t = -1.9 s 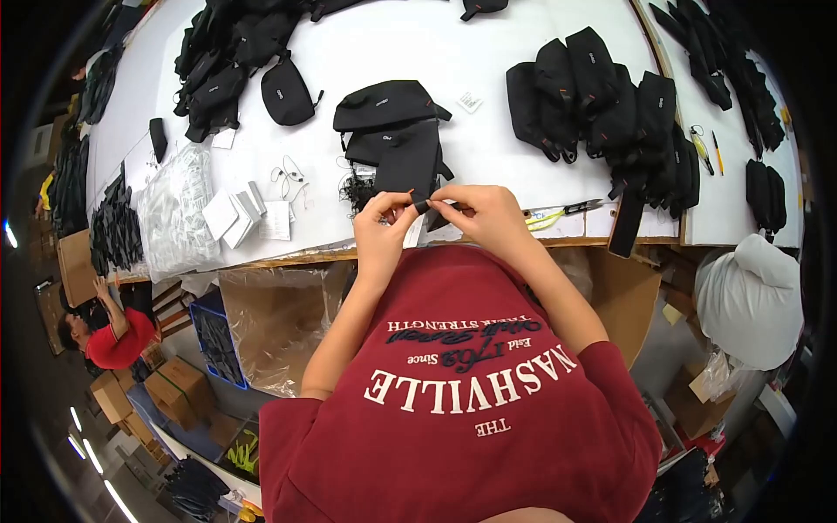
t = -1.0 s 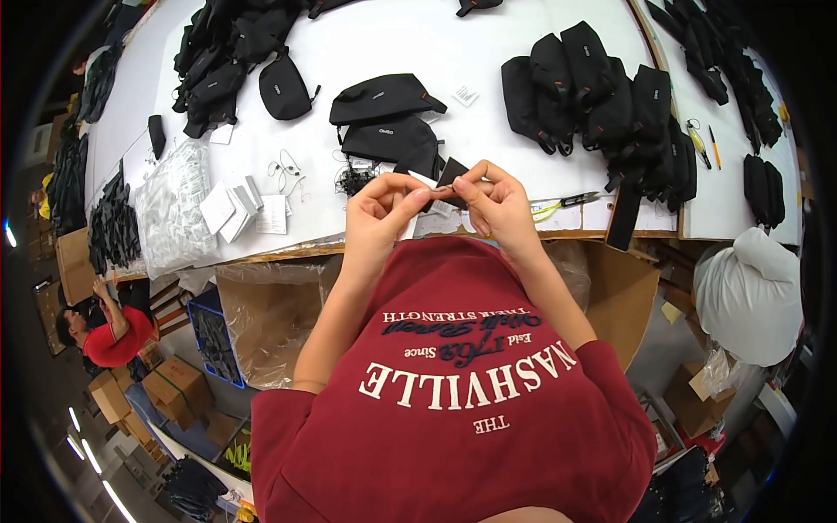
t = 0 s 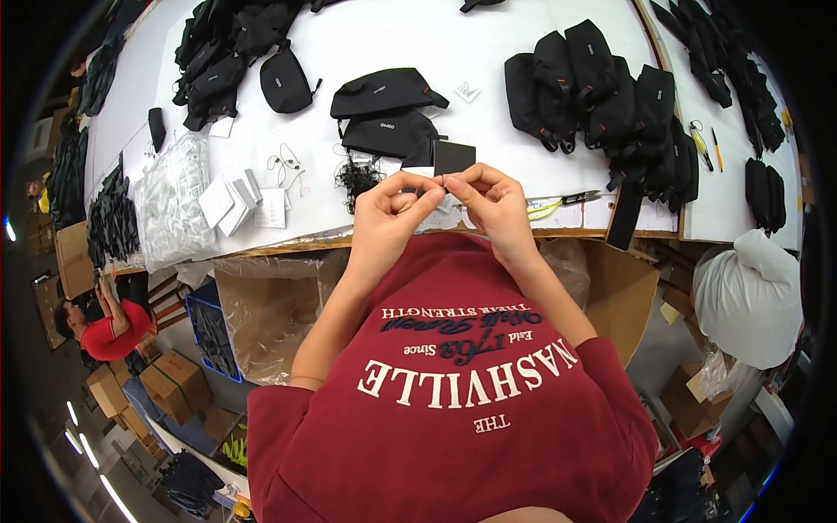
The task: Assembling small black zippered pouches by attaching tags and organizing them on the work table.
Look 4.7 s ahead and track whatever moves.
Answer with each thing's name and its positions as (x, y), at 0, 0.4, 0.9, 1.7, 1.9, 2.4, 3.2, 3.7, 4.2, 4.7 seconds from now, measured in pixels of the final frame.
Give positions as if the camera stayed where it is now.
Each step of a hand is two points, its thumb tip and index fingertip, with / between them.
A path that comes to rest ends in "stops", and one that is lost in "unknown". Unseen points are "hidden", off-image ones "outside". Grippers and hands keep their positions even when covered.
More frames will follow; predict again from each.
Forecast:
black zippered pouch: (418, 161) (420, 171) (432, 194) (453, 237) (444, 242) (429, 233) (445, 242) (444, 228) (463, 215) (503, 184)
black and white hang tag: (454, 158) (463, 194) (475, 226) hidden hidden hidden (552, 127) (538, 113) (487, 197) hidden
left hand: (434, 191)/(435, 191) (455, 219)/(447, 216) (482, 277)/(481, 270) (418, 242)/(432, 228) (416, 249)/(428, 236) (403, 242)/(393, 230) (425, 261)/(420, 242) (422, 241)/(418, 224) (472, 187)/(464, 184) (462, 105)/(460, 98)
right hand: (451, 184)/(450, 188) (450, 158)/(457, 156) (445, 195)/(449, 199) (459, 219)/(495, 226) (450, 232)/(485, 235) (521, 272)/(513, 225) (566, 113)/(550, 136) (557, 104)/(538, 119) (488, 229)/(499, 223) (527, 214)/(535, 209)

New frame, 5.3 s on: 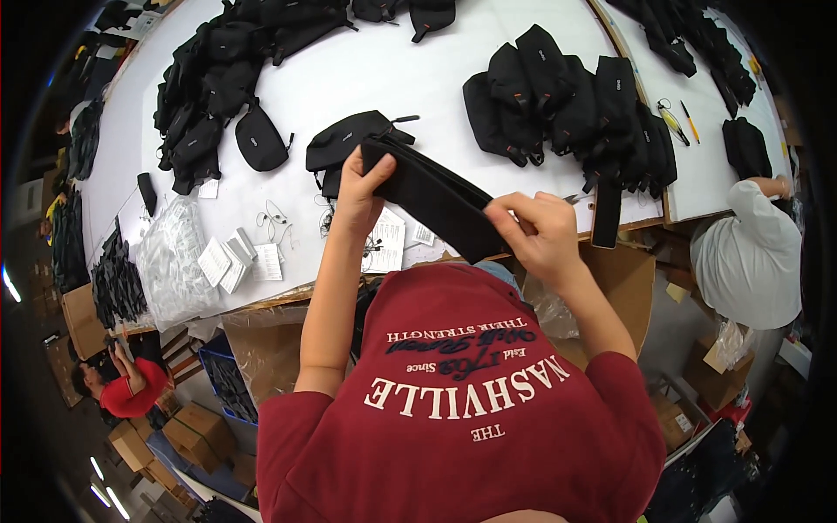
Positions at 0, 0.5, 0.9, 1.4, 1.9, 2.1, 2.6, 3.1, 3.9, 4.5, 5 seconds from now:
black zippered pouch: (435, 196) (443, 249) (414, 244) (401, 222) (402, 192) (421, 201) (434, 221) (565, 91) (606, 100) stops
thin black tag string: hidden hidden hidden hidden hidden hidden hidden hidden (324, 209) (328, 207) (327, 192)
left hand: (391, 158)/(395, 146) (422, 165)/(442, 165) (384, 133)/(407, 147) (360, 111)/(390, 121) (323, 132)/(351, 124) (359, 189)/(324, 130) (389, 218)/(366, 184) (324, 188)/(324, 177) (323, 215)/(312, 209) (325, 204)/(318, 208) (322, 193)/(320, 194)
right hand: (486, 215)/(496, 218) (461, 187)/(463, 162) (450, 264)/(455, 256) (463, 313)/(453, 312) (463, 243)/(469, 175) (498, 204)/(478, 193) (486, 233)/(491, 178) (626, 127)/(628, 118) (437, 218)/(431, 210) (444, 224)/(439, 218) (397, 206)/(390, 206)

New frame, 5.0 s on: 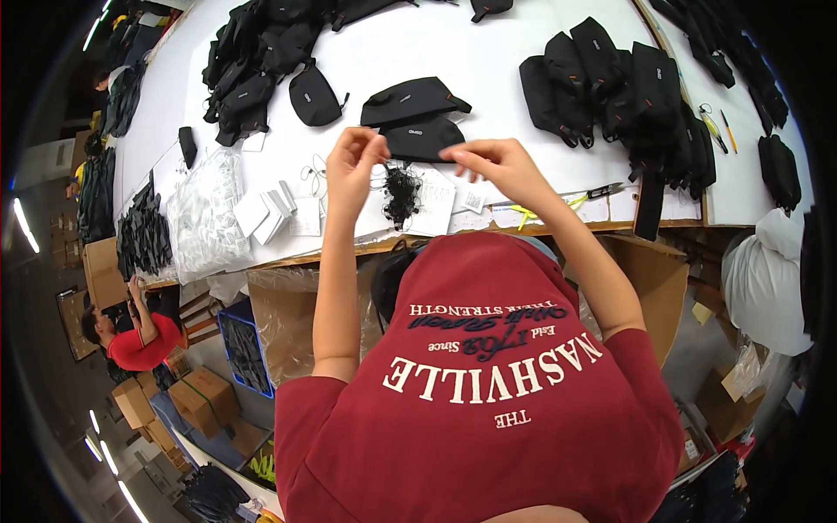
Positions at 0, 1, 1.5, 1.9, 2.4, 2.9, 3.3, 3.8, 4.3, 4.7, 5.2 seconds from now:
black zippered pouch: (421, 140) (421, 140) (421, 140) (421, 140) (421, 140) (421, 140) (421, 140) (421, 140) (422, 142) (440, 156) (437, 151)
black and white hang tag: (433, 205) (433, 205) (437, 194) (432, 170) (462, 255) (480, 210) (486, 210) (508, 218) (508, 187) (492, 202) (500, 157)
thin black tag string: (383, 141) (517, 106) (518, 145) (519, 157) (506, 171) (491, 182) (491, 177) (506, 173) (512, 159) (470, 177) (482, 169)
left hand: (378, 140)/(376, 142) (413, 202)/(413, 181) (436, 211)/(439, 203) (438, 170)/(439, 166) (460, 264)/(470, 249) (478, 198)/(485, 179) (480, 195)/(486, 177) (497, 170)/(496, 172) (461, 166)/(462, 155) (459, 179)/(459, 178) (475, 169)/(475, 168)
right hand: (455, 157)/(446, 160) (522, 112)/(512, 110) (523, 149)/(515, 151) (524, 160)/(519, 164) (510, 175)/(505, 180) (495, 192)/(504, 195) (499, 185)/(504, 188) (515, 173)/(509, 189) (515, 166)/(509, 172) (477, 184)/(476, 181) (512, 160)/(509, 160)

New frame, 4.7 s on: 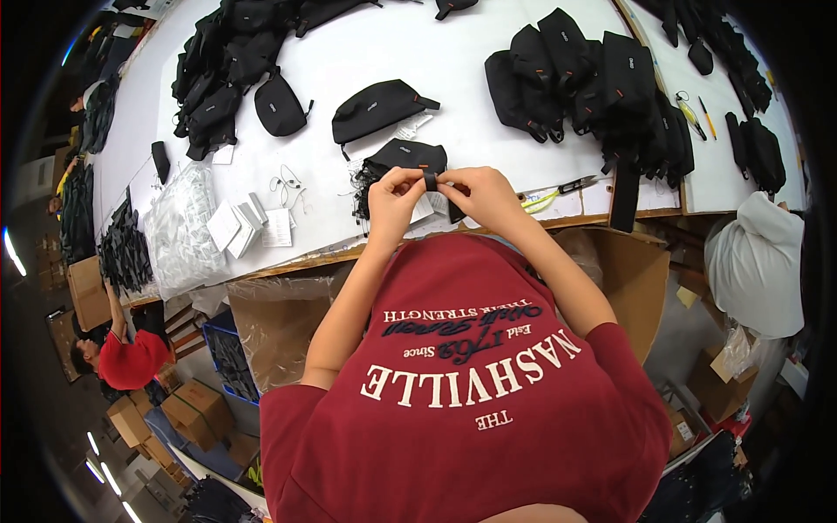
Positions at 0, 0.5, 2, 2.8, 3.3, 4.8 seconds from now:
black zippered pouch: (405, 160) (398, 156) (432, 169) (461, 210) (452, 203) (433, 210)
black and white hang tag: (456, 205) (459, 161) (491, 216) hidden hidden hidden
left hand: (425, 182)/(425, 181) (438, 173)/(438, 172) (442, 207)/(437, 184) (440, 222)/(448, 203) (435, 220)/(440, 203) (421, 248)/(432, 236)
right hand: (442, 186)/(442, 183) (475, 162)/(472, 161) (447, 170)/(451, 167) (475, 200)/(477, 198) (473, 208)/(477, 204) (484, 194)/(484, 186)

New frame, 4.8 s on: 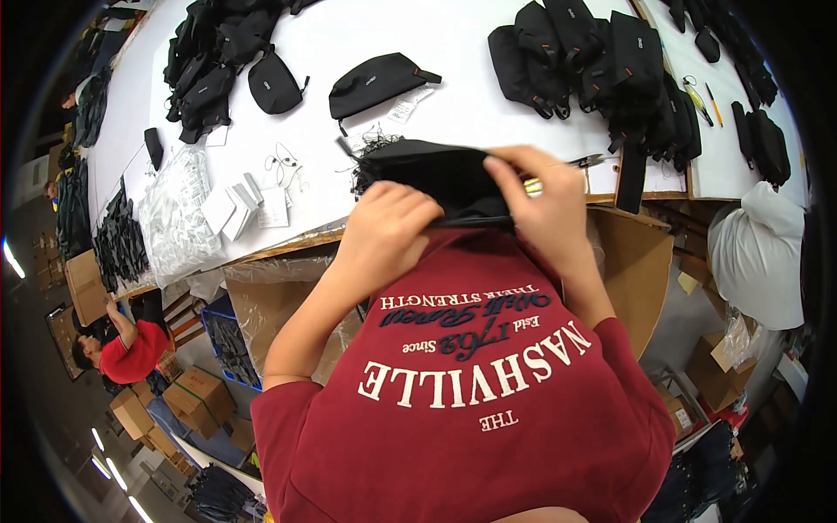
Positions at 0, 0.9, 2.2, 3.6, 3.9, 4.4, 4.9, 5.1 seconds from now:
black zippered pouch: (438, 183) (420, 222) (382, 188) (430, 173) (448, 193) (432, 171) (438, 197) (439, 204)
black and white hang tag: hidden (480, 193) (541, 149) (462, 134) hidden hidden hidden hidden
left hand: (424, 224)/(436, 212) (413, 249)/(430, 227) (368, 197)/(373, 185) (416, 199)/(414, 186) (422, 207)/(432, 198) (405, 154)/(378, 117) (405, 126)/(412, 93) (414, 121)/(430, 94)
right hand: (492, 167)/(492, 159) (458, 137)/(458, 133) (548, 150)/(545, 150) (464, 135)/(495, 142) (436, 187)/(451, 168) (463, 193)/(471, 199) (452, 110)/(451, 81) (455, 113)/(460, 98)

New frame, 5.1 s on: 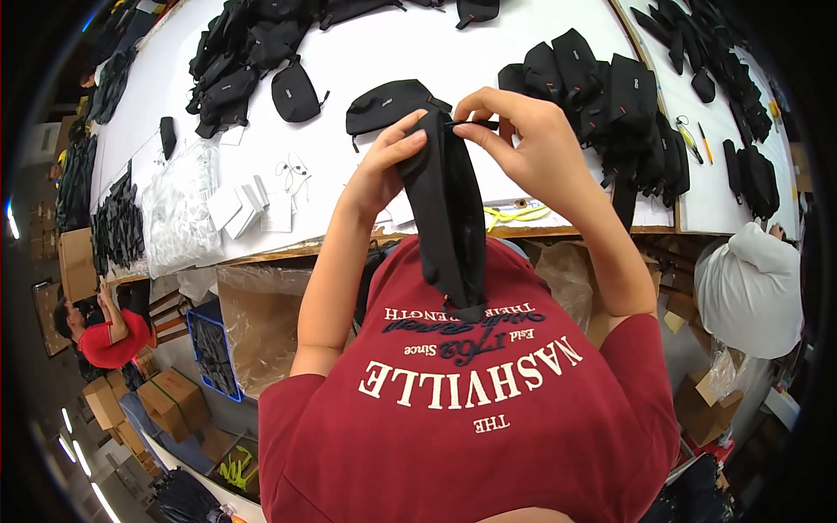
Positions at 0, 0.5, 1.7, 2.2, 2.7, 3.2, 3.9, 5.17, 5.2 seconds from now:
black zippered pouch: (446, 209) (394, 173) (372, 162) (447, 184) (487, 189) (612, 77) (603, 74) stops
thin black tag string: hidden hidden hidden hidden hidden (359, 192) (353, 187) (427, 181) (428, 182)
left hand: (427, 138)/(443, 117) (373, 81)/(377, 91) (307, 94)/(324, 86) (364, 158)/(366, 141) (422, 227)/(430, 186) (369, 205)/(357, 191) (347, 186)/(344, 188) (423, 183)/(420, 179) (425, 184)/(421, 180)
right hand: (466, 132)/(471, 119) (453, 253)/(441, 244) (460, 249)/(472, 219) (486, 194)/(475, 164) (507, 180)/(510, 173) (609, 115)/(621, 102) (457, 171)/(450, 169) (427, 190)/(436, 198) (427, 191)/(437, 197)

